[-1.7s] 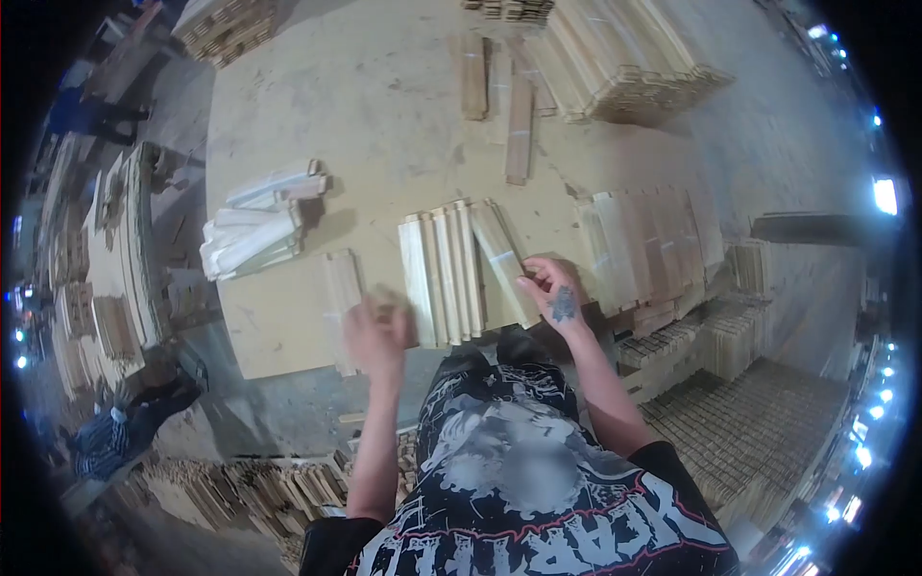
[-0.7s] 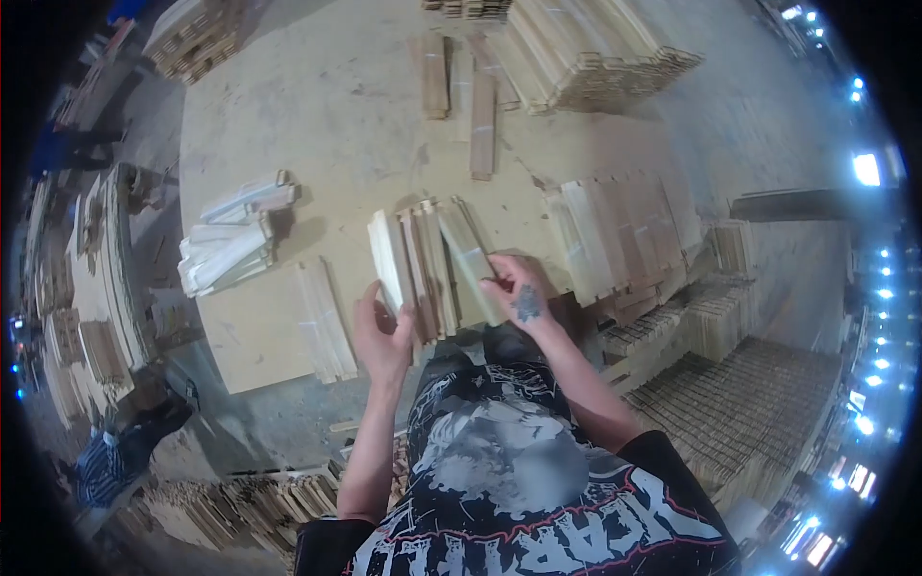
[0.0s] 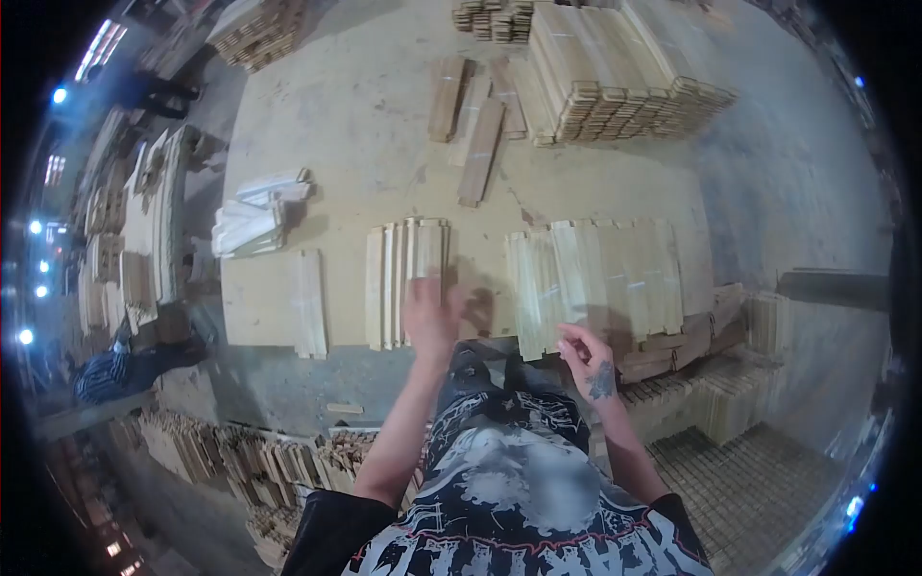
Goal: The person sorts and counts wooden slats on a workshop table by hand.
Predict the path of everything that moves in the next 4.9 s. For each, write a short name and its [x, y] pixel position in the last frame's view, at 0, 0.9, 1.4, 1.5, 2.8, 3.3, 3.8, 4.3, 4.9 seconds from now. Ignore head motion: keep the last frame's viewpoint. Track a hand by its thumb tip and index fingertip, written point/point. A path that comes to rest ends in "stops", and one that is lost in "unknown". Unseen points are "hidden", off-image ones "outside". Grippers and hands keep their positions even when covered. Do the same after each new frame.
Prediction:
cream wooden slat: hidden [356, 277] [325, 296] [325, 296] [325, 296] [325, 296] [325, 296] [326, 300] [342, 287]
beige wooden slat: hidden [395, 281] [376, 274] [366, 277] [351, 290] [351, 290] [351, 290] [351, 290] [379, 285]
whitish wooden slat: hidden hidden hidden hidden [291, 294] [276, 305] stops
greenish pale wooden slat: hidden hidden hidden [430, 281] [430, 281] [440, 285] [452, 284] [454, 284] [461, 278]
left hand: [457, 290]/[435, 271] [388, 296]/[368, 282] [388, 295]/[378, 284] [380, 299]/[369, 287] [298, 322]/[280, 312] [292, 320]/[280, 311] [332, 355]/[343, 366] [361, 352]/[374, 360] [390, 301]/[361, 278]
right hand: [562, 345]/[560, 329] [450, 327]/[452, 308] [451, 327]/[455, 304] [451, 327]/[455, 304] [443, 322]/[465, 290] [443, 316]/[450, 290] [458, 320]/[468, 294] [458, 327]/[467, 297] [453, 330]/[476, 294]

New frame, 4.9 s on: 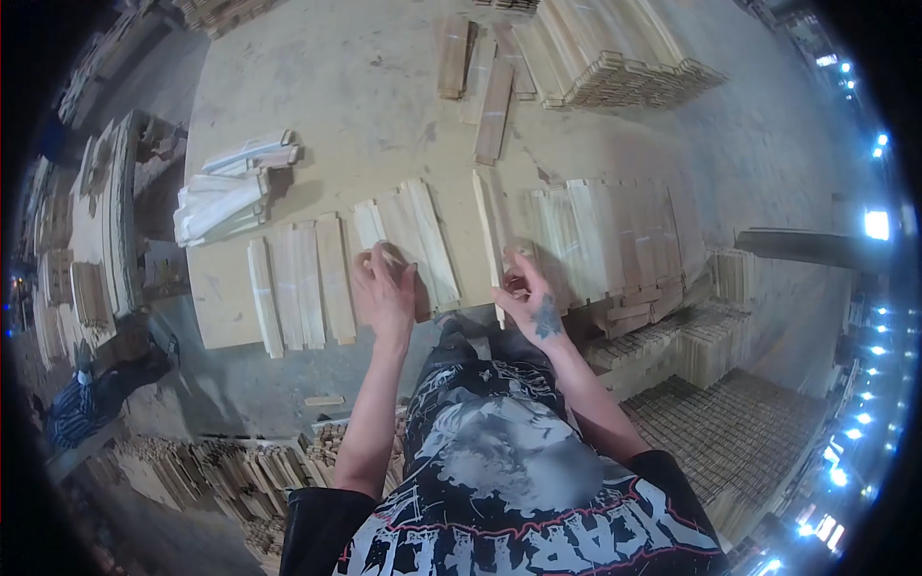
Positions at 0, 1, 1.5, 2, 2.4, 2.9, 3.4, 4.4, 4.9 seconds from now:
whitish wooden slat: [265, 298] [261, 288] [210, 242] [216, 205] stops
greenish pale wooden slat: [491, 238] [390, 258] [361, 282] stops
left hand: [411, 269]/[377, 245] [275, 308]/[254, 300] [237, 263]/[222, 269] [203, 195]/[180, 218] [385, 279]/[378, 272] [479, 320]/[462, 297] [484, 328]/[465, 308] [488, 347]/[474, 334] [505, 315]/[490, 299]
right hand: [493, 292]/[509, 252] [399, 310]/[404, 251] [386, 327]/[375, 276] [558, 306]/[565, 287] [609, 310]/[608, 303] [646, 294]/[642, 289] [652, 296]/[647, 292] [665, 284]/[658, 273] [621, 309]/[611, 306]

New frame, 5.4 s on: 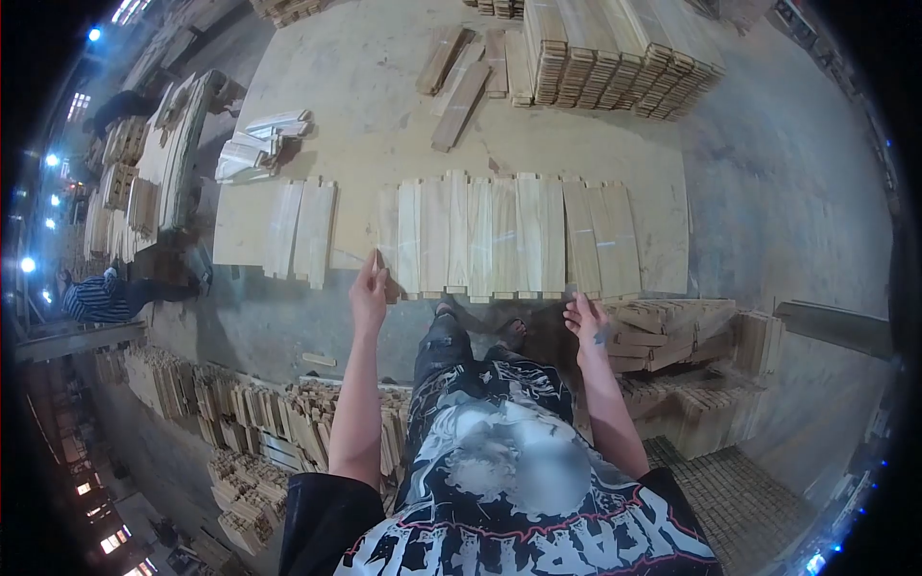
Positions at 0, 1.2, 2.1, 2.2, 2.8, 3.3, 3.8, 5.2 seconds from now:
bundle of pale wooden slats: [473, 236] [469, 246] [467, 245] [466, 245] [467, 242] [468, 252] [473, 241] [164, 286]
left hand: [383, 274]/[371, 252] [382, 289]/[383, 292] [408, 278]/[417, 278] [404, 279]/[413, 279] [433, 276]/[439, 276] [452, 302]/[444, 285] [472, 309]/[427, 264] [140, 345]/[156, 306]
right hand: [579, 294]/[571, 296] [550, 299]/[544, 307] [514, 291]/[514, 295] [514, 290]/[513, 293] [486, 283]/[487, 294] [467, 316]/[473, 303] [494, 298]/[473, 291] [145, 334]/[143, 282]

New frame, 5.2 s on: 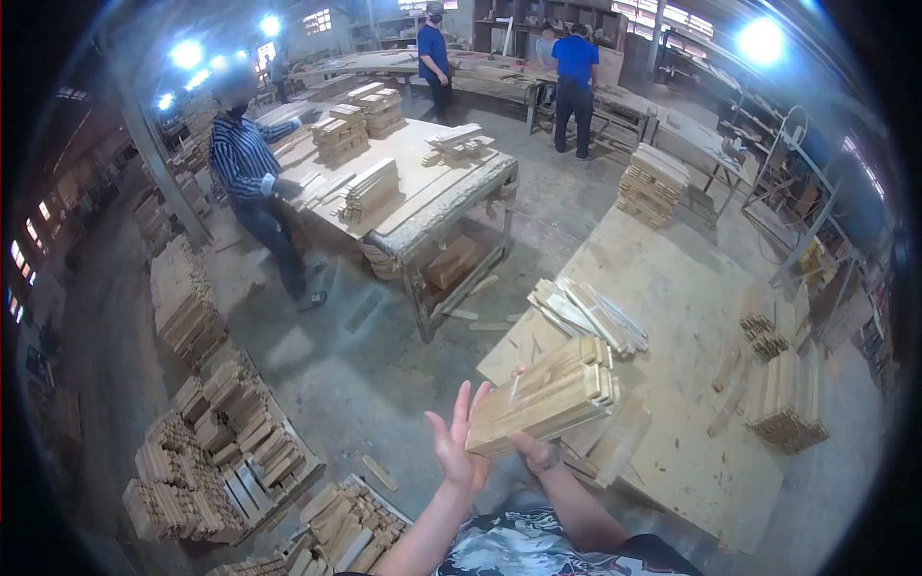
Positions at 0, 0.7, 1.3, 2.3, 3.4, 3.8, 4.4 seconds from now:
bundle of pale wooden slats: [545, 396] [576, 282] [634, 201] [655, 147] [660, 155] stops
left hand: [425, 413]/[473, 385] [548, 305]/[557, 264] [613, 206]/[617, 198] [665, 166]/[658, 140] [598, 409]/[603, 400] [673, 407]/[672, 400] [705, 385]/[696, 371]
right hand: [507, 436]/[536, 371] [571, 263]/[571, 267] [613, 231]/[648, 239] [559, 365]/[571, 371] [544, 550]/[553, 550] [633, 547]/[640, 545] [714, 436]/[732, 428]

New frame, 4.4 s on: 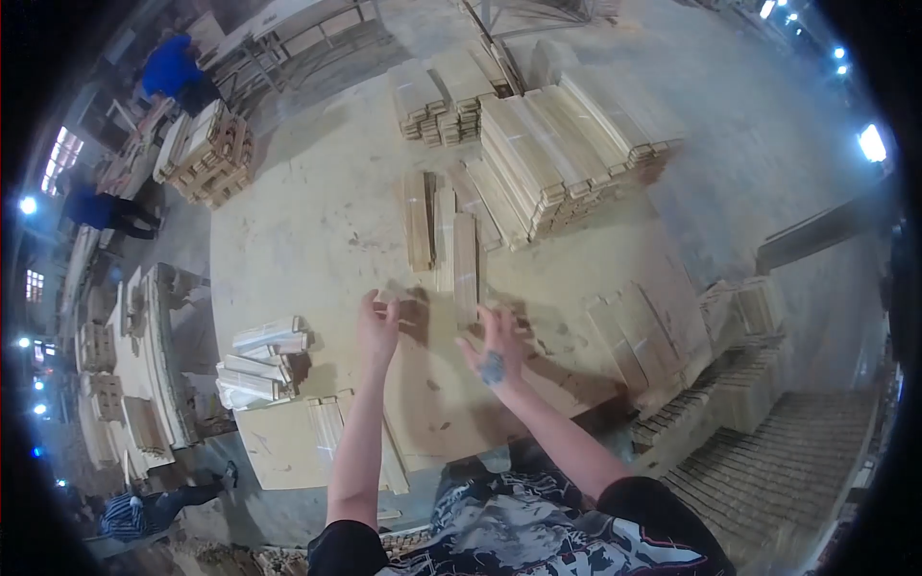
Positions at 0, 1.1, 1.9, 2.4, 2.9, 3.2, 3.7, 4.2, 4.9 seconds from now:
pinkish wooden slat: [465, 269] [474, 299] [473, 278] [493, 321] [486, 386] [477, 389] stops
brown wooden slat: [428, 216] [402, 305] [411, 380] [411, 380] [411, 380] [411, 380] [411, 380] [401, 373] [396, 383]
white wooden slat: [445, 238] [418, 318] [387, 386] [387, 386] [387, 386] [418, 405] [441, 393] [438, 402] [394, 381]
honey-toned wooden slat: [418, 222] [390, 314] [390, 344] [398, 362] [403, 388] [379, 393] [373, 393] [379, 404] [379, 404]
left hand: [395, 300]/[375, 291] [438, 357]/[388, 334] [433, 378]/[386, 359] [439, 398]/[398, 378] [427, 424]/[398, 408] [405, 423]/[374, 414] [423, 414]/[388, 402] [423, 407]/[415, 399] [419, 412]/[391, 390]
right hand: [466, 340]/[483, 306] [491, 357]/[501, 309] [469, 271]/[481, 239] [482, 303]/[497, 277] [487, 378]/[504, 344] [460, 441]/[459, 398] [487, 431]/[489, 408] [487, 431]/[490, 404] [454, 457]/[443, 424]

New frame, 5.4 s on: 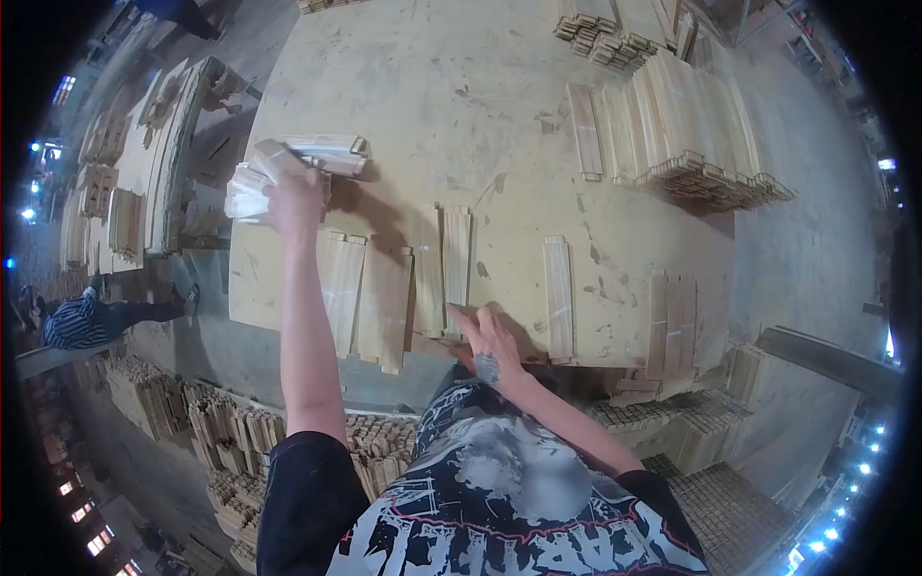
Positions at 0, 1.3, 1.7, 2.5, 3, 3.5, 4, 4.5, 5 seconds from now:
tan wooden slat: [373, 298] [373, 298] [373, 298] [373, 298] [373, 298] [396, 294] [415, 288] stops
greenish pale wooden slat: [396, 310] [396, 310] [396, 310] [396, 310] [396, 310] [421, 305] [440, 298] stops
pinkish wooden slat: [558, 298] [558, 298] [534, 294] [512, 294] stops
brown wooden slat: [288, 166] [328, 121] stops
honey-toned wooden slat: [428, 268] [486, 287] [488, 287] [464, 282] [462, 294] stops
pale grained wooden slat: [457, 266] [511, 301] [510, 296] [489, 293] stops
reddish wooden slat: [585, 131] [585, 131] [585, 131] [579, 149] [537, 300] stops
pair of pale pink wooden slats: [340, 292] [340, 292] [340, 292] [340, 292] [340, 292] [363, 289] [379, 289] stops
left hand: [308, 172]/[284, 174] [501, 339]/[468, 290] [495, 337]/[469, 286] [483, 364]/[471, 308] [405, 359]/[383, 331] [365, 309]/[342, 296] [447, 374]/[443, 323] [395, 324]/[371, 295] [364, 299]/[351, 289]
right hand: [459, 352]/[454, 308] [524, 365]/[551, 323] [522, 360]/[550, 316] [573, 197]/[589, 173] [520, 366]/[553, 323] [521, 372]/[553, 317] [524, 372]/[555, 316] [524, 369]/[556, 313] [523, 377]/[550, 322]

